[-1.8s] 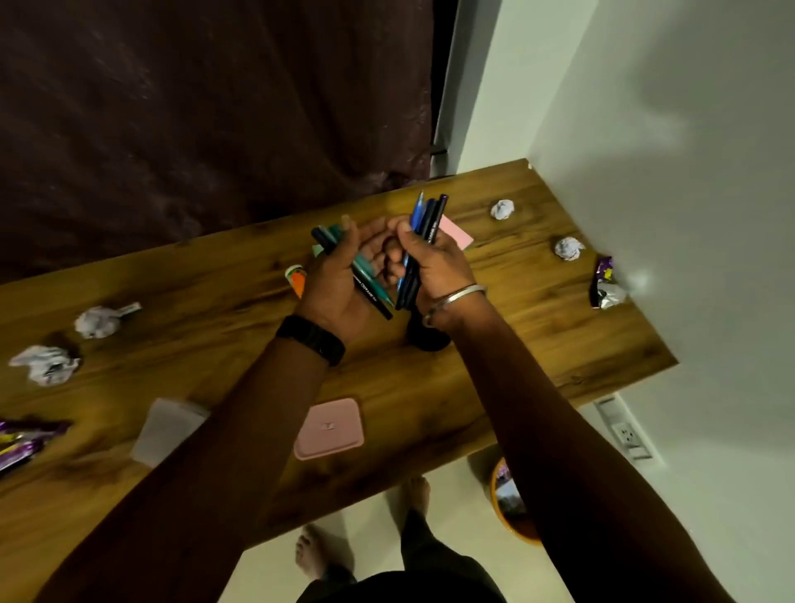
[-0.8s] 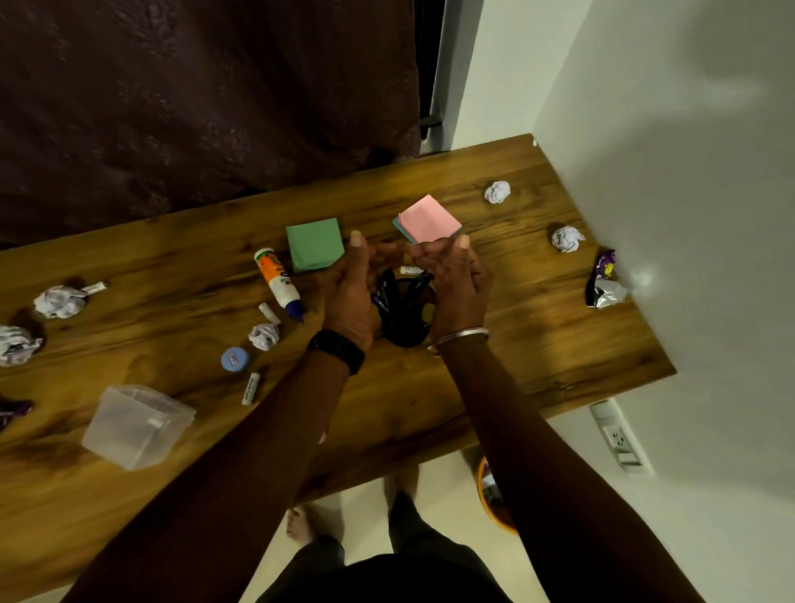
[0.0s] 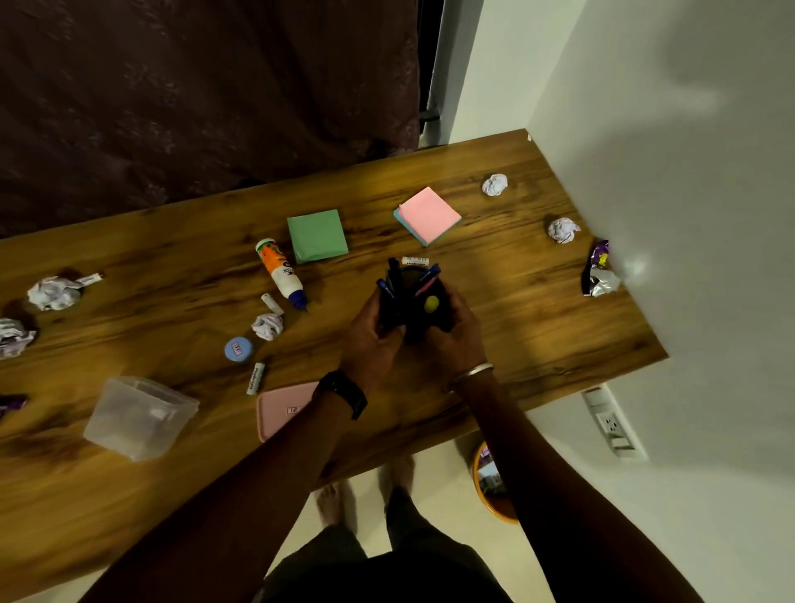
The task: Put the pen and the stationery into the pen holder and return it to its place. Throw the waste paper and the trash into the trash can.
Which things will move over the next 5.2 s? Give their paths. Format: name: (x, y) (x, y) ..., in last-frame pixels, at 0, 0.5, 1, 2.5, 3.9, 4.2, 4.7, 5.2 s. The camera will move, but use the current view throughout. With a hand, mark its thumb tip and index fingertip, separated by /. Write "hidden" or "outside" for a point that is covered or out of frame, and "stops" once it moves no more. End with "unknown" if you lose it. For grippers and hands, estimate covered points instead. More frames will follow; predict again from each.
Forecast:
black mesh pen holder: (414, 306) (428, 296) (499, 192) (518, 134) stops
purple and silver wrapper: (599, 269) (599, 269) (599, 269) (599, 269) (583, 261) (582, 262) (552, 269) hidden
left hand: (405, 332)/(392, 287) (420, 324)/(412, 275) (491, 209)/(490, 164) (498, 155)/(496, 139) (550, 288)/(547, 268) (558, 251)/(552, 222) (547, 236)/(553, 231) (498, 197)/(487, 201)
right hand: (425, 326)/(434, 285) (432, 319)/(453, 284) (498, 207)/(525, 176) (528, 165)/(536, 149) (586, 270)/(607, 254) (608, 259)/(606, 254) (602, 247)/(590, 261) (539, 227)/(547, 223)

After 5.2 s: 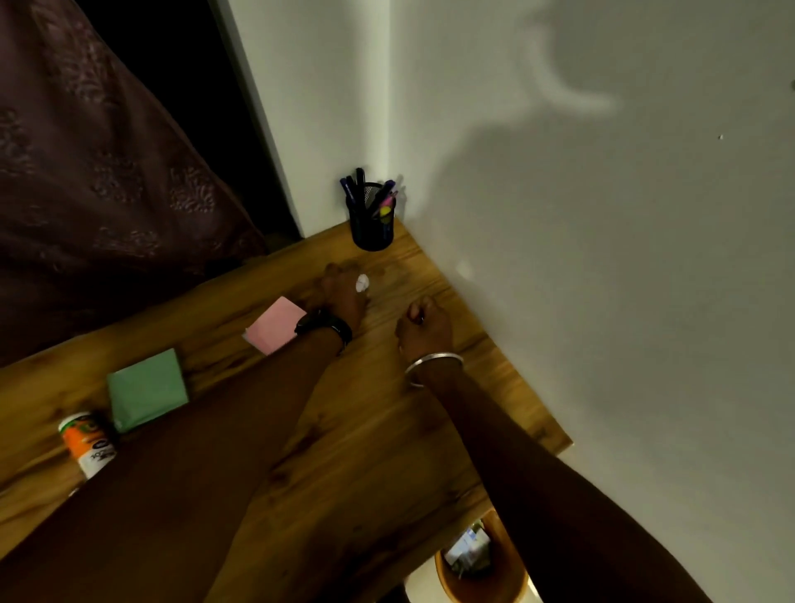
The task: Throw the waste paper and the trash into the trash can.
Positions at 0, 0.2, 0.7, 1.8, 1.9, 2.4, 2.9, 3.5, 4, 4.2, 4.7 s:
crumpled paper ball: (361, 283) (357, 291) (249, 379) outside outside outside hidden hidden hidden hidden hidden
crumpled paper ball: (71, 538) (71, 538) (71, 538) (74, 544) (76, 541) (9, 517) outside outside hidden hidden hidden
left hand: (365, 290)/(358, 293) (359, 295)/(356, 298) (272, 380)/(256, 381) outside outside outside outside outside outside outside outside
right hand: (406, 324)/(409, 322) (411, 320)/(398, 317) (298, 359)/(300, 383) (53, 576)/(47, 545) (63, 572)/(54, 540) outside outside outside outside outside outside

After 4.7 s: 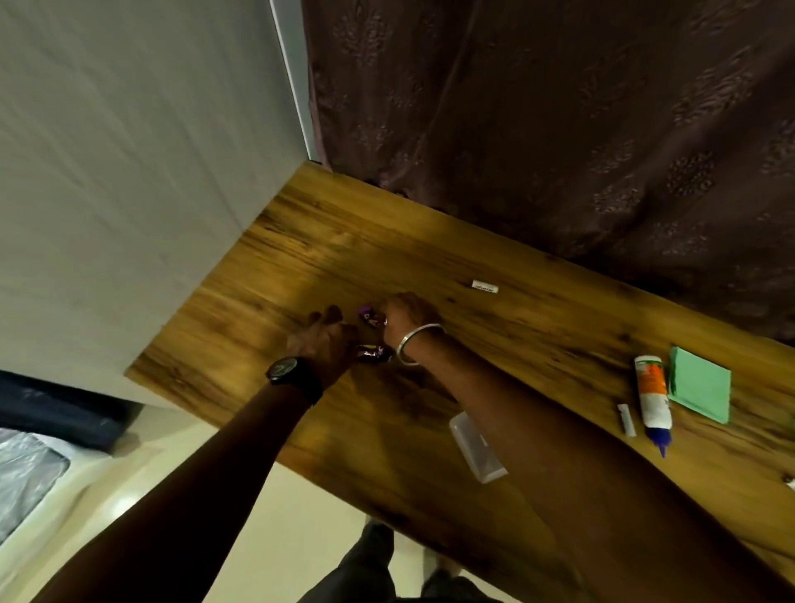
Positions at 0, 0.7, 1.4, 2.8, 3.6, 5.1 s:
crumpled paper ball: (357, 301) (389, 314) outside outside outside hidden
crumpled paper ball: (423, 306) (448, 321) outside outside outside hidden
long purple candy wrapper: (369, 354) (400, 326) (794, 590) outside hidden hidden
purple candy wrapper: (371, 317) (440, 306) outside outside hidden hidden
left hand: (374, 355)/(359, 347) (408, 325)/(420, 296) outside outside outside outside
right hand: (384, 325)/(382, 313) (441, 305)/(442, 283) outside outside outside outside

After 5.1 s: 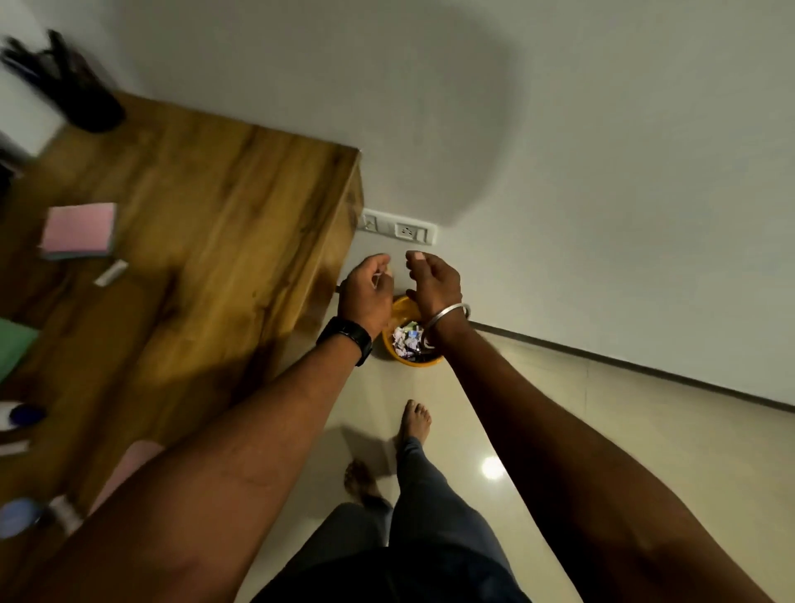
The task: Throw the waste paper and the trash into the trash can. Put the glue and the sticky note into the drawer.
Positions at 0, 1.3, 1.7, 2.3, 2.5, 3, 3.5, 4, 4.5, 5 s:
glue bottle with blue cap: (15, 415) (15, 415) (15, 415) outside outside outside outside outside (1, 363) outside
green sticky note pad: (12, 344) (12, 344) (12, 344) (12, 344) (12, 344) (5, 351) (29, 339) (31, 318) (48, 315) outside
pink sticky note pad: (78, 230) (78, 230) (78, 230) (78, 230) (78, 230) (78, 230) (78, 230) (78, 230) (76, 231) (6, 291)
left hand: (387, 273)/(390, 260) outside outside outside outside outside outside outside outside outside
right hand: (413, 254)/(402, 257) outside outside outside outside outside outside outside/(22, 270) (84, 251)/(81, 196) outside/(12, 278)

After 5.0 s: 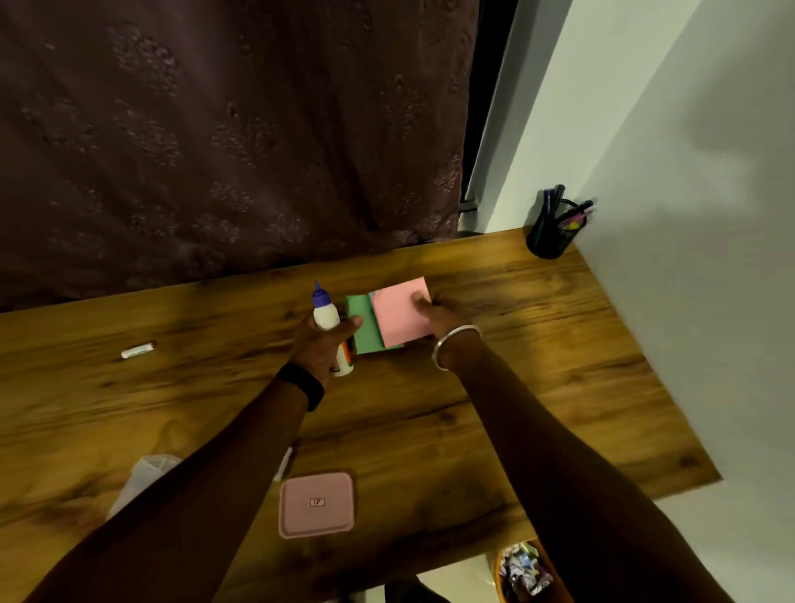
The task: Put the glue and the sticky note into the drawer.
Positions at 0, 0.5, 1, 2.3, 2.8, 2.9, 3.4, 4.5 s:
glue bottle with blue cap: (330, 331) (247, 364) (164, 391) (72, 561) outside outside outside outside
green sticky note pad: (363, 323) (276, 365) (211, 414) (148, 578) outside outside outside outside
pink sticky note pad: (401, 312) (310, 344) (219, 375) (149, 530) outside outside outside outside
small round blue container: (271, 429) (271, 429) (271, 429) (220, 487) outside outside outside outside
left hand: (363, 322)/(349, 317) (278, 349)/(269, 349) (194, 380)/(183, 373) (117, 539)/(108, 521) outside outside outside outside
right hand: (408, 293)/(410, 306) (313, 341)/(320, 339) (227, 408)/(252, 390) (210, 508)/(197, 483) outside outside outside outside

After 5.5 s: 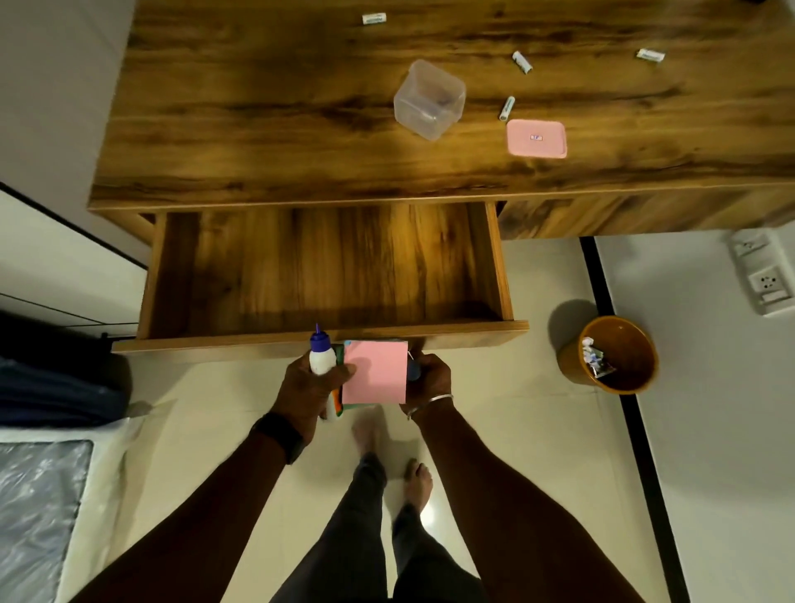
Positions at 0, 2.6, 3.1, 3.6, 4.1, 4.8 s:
glue bottle with blue cap: (325, 373) (410, 294) (424, 306) stops
pink sticky note pad: (375, 372) (460, 314) stops
small round blue container: (414, 369) hidden hidden hidden hidden (478, 324)
left hand: (352, 366)/(346, 356) (419, 273)/(412, 282) (434, 301)/(411, 297) (405, 298)/(400, 298) (391, 304)/(393, 303) (385, 299)/(390, 290)
right hand: (414, 361)/(410, 343) (449, 266)/(455, 271) (452, 305)/(448, 295) (460, 324)/(455, 308) (468, 323)/(464, 305) (437, 288)/(441, 290)

